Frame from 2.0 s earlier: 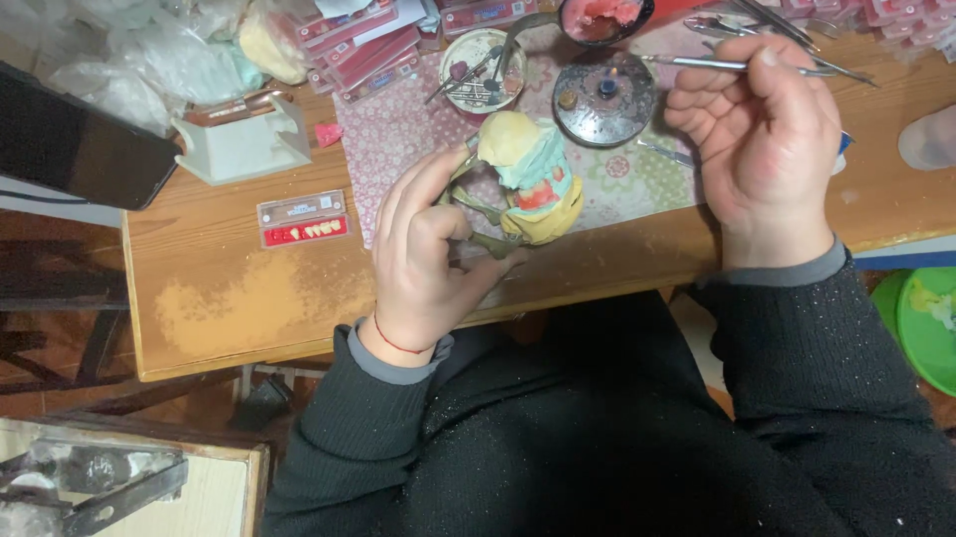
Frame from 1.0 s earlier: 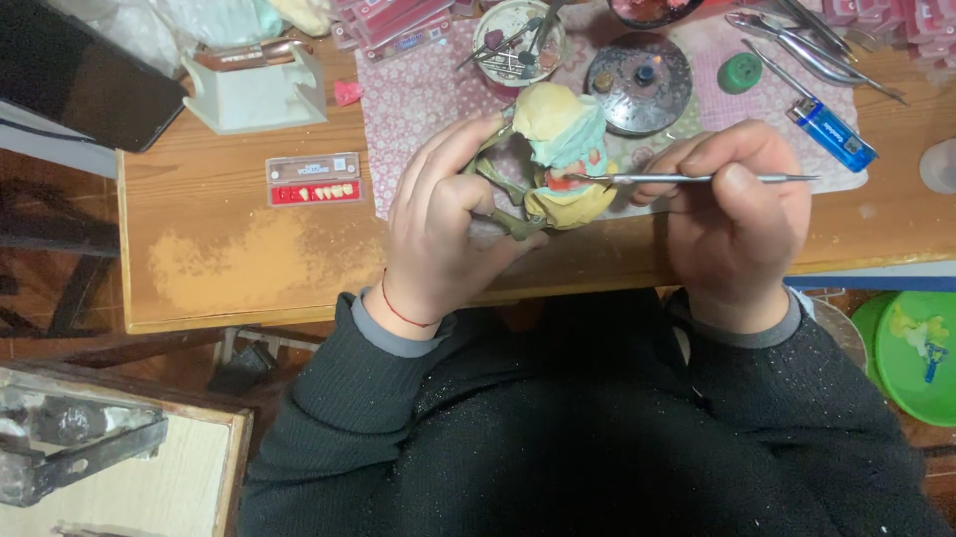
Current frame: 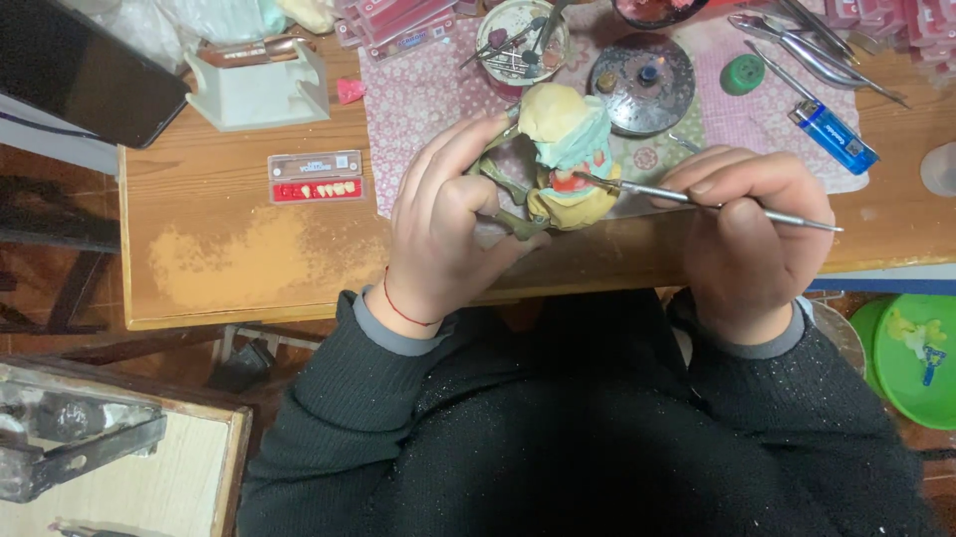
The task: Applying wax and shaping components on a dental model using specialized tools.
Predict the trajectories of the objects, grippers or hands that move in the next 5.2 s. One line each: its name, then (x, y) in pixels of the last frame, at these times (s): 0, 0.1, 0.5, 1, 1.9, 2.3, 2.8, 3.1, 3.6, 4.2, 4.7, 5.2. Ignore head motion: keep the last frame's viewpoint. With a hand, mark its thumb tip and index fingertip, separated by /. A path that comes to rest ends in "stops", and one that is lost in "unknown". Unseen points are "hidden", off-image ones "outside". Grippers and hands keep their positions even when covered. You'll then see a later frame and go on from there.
dental model on a metal articulator: (559, 158) (560, 158) (564, 160) (564, 162) (564, 164) (562, 160) (556, 175) (549, 175) (552, 175) (549, 177) stops
double-ended metal wax spatula: (707, 203) (709, 196) (710, 178) (717, 174) (768, 153) (818, 45) (759, 117) (735, 113) stops
long thin metal carving tool: (784, 75) (784, 75) (784, 75) (784, 75) (784, 75) (784, 75) (784, 75) (784, 75) (784, 75) (832, 144) (710, 160) (709, 161)
left hand: (547, 230)/(489, 188) (547, 233)/(489, 188) (547, 237)/(491, 189) (549, 239)/(493, 192) (549, 237)/(487, 193) (550, 235)/(486, 195) (526, 237)/(486, 190) (518, 235)/(485, 175) (514, 235)/(480, 178) (503, 235)/(479, 172) (501, 235)/(468, 176) (501, 234)/(469, 178)
right hand: (739, 204)/(711, 201) (745, 200)/(714, 195) (750, 172)/(721, 184) (750, 167)/(727, 179) (788, 145)/(758, 154) (831, 57)/(800, 60) (763, 119)/(756, 111) (815, 116)/(809, 104) (853, 110)/(850, 96) (745, 162)/(760, 160) (605, 191)/(631, 173) (606, 192)/(633, 180)

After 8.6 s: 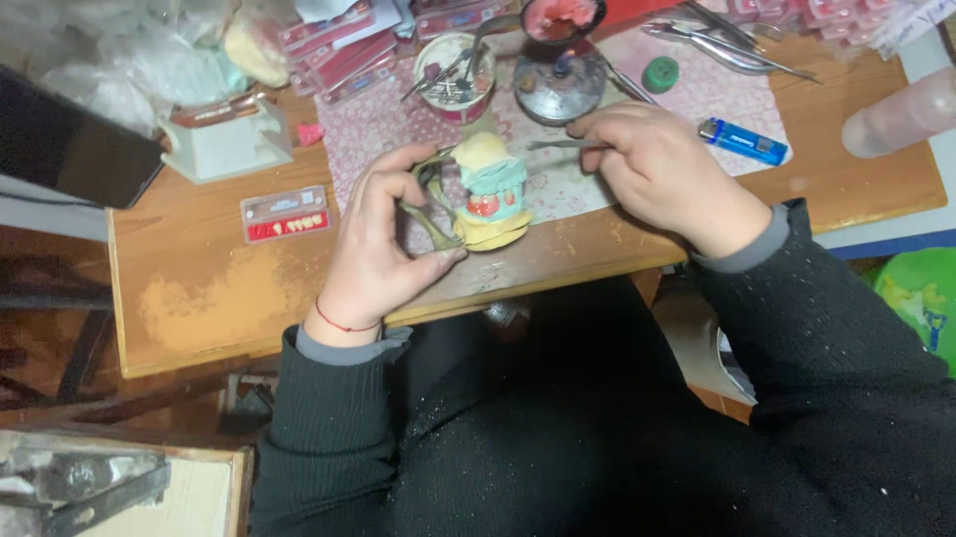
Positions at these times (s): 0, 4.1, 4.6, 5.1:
left hand: (460, 252)/(415, 201) (462, 258)/(417, 207) (462, 260)/(417, 210) (460, 259)/(418, 226)

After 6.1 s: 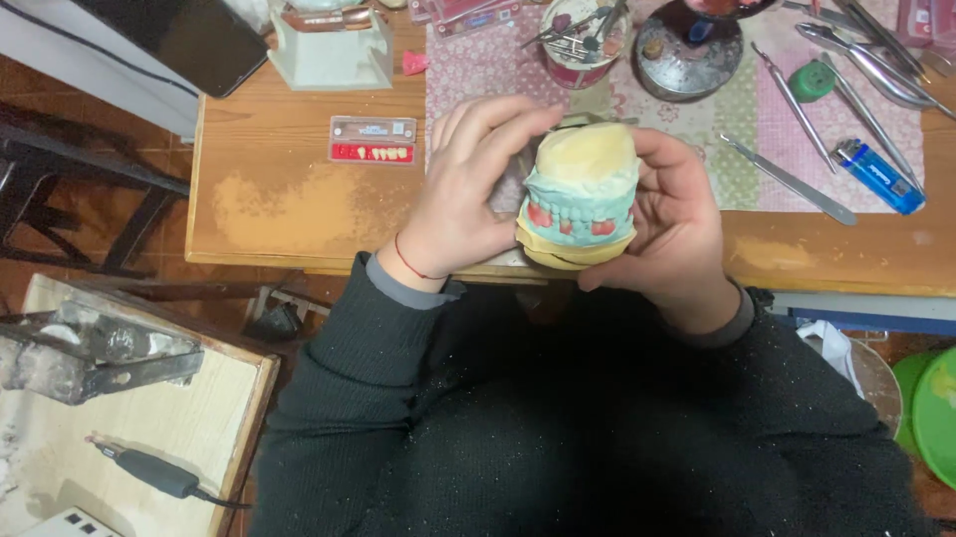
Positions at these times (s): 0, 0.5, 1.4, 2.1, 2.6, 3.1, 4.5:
dental model on a metal articulator: (578, 194) (575, 193) (575, 190) (577, 173) (578, 163) (570, 171) (574, 177)
left hand: (562, 210)/(552, 114) (560, 194)/(559, 114) (567, 199)/(560, 115) (563, 216)/(558, 109) (563, 241)/(543, 110) (550, 206)/(537, 106) (525, 159)/(550, 94)
right hand: (588, 283)/(621, 135) (569, 278)/(620, 144) (564, 279)/(614, 146) (568, 258)/(620, 128) (575, 237)/(616, 116) (579, 255)/(613, 119) (574, 260)/(642, 93)

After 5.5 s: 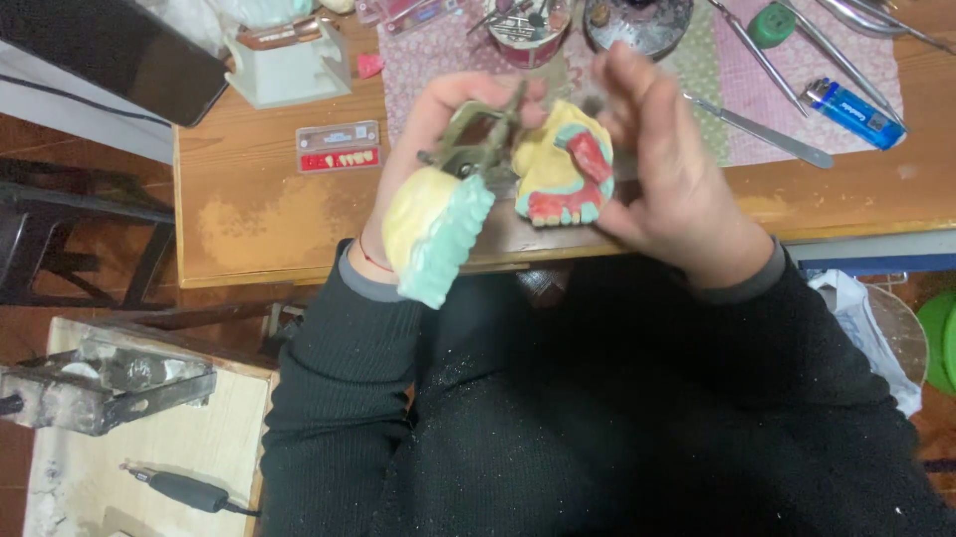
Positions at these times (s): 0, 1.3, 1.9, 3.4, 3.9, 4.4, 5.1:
dental model on a metal articulator: (500, 182) (513, 186) (509, 142) (555, 111) (552, 105) stops
translucent squeeze-bottle alcohol torch: hidden hidden outside (578, 200) (586, 200) (587, 195) (589, 192)
left hand: (493, 185)/(498, 102) (519, 211)/(470, 192) (517, 197)/(439, 113) (502, 170)/(450, 83) (501, 167)/(460, 89) (498, 162)/(460, 81) (498, 164)/(459, 91)
right hand: (569, 198)/(656, 80) (603, 155)/(618, 150) outside (560, 240)/(580, 165) (560, 232)/(585, 173) stops

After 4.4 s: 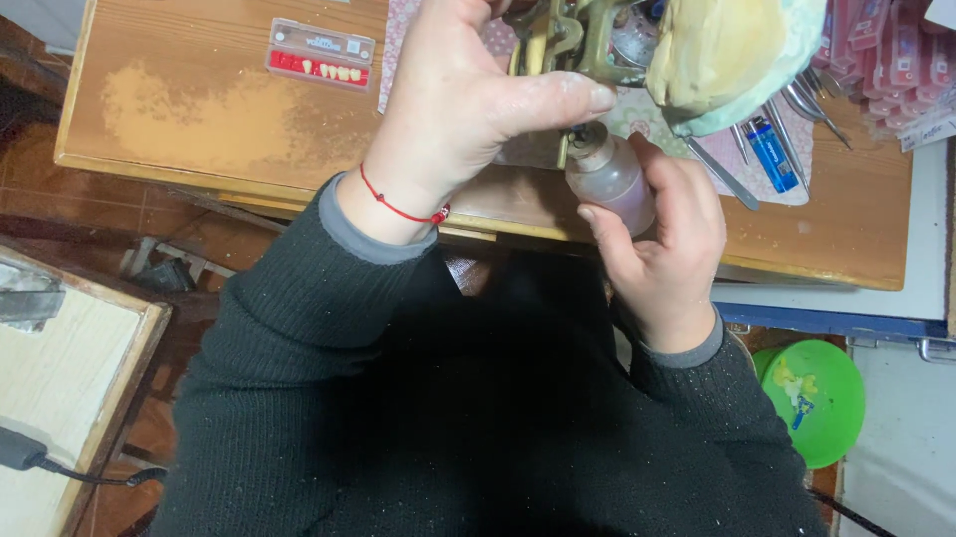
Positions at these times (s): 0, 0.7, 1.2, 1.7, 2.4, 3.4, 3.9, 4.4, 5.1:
dental model on a metal articulator: (680, 54) (679, 53) (675, 51) (580, 119) (543, 110) (587, 80) (593, 80) (592, 78) (579, 79)
translucent squeeze-bottle alcohol torch: (609, 180) (609, 180) (648, 174) (911, 203) (901, 216) stops
left hand: (592, 100)/outside (592, 102)/(583, 6) (588, 104)/(579, 1) (530, 135)/(554, 25) (541, 135)/(529, 60) (517, 99)/(523, 57) (512, 98)/(519, 53) (508, 95)/(517, 59) (507, 89)/(526, 74)
right hand: (585, 203)/(635, 150) (585, 201)/(636, 145) (624, 204)/(684, 153) (893, 209)/(935, 188) (578, 174)/(602, 114) (540, 153)/(547, 141) (544, 151)/(553, 147) (543, 147)/(555, 148) (537, 152)/(562, 132)

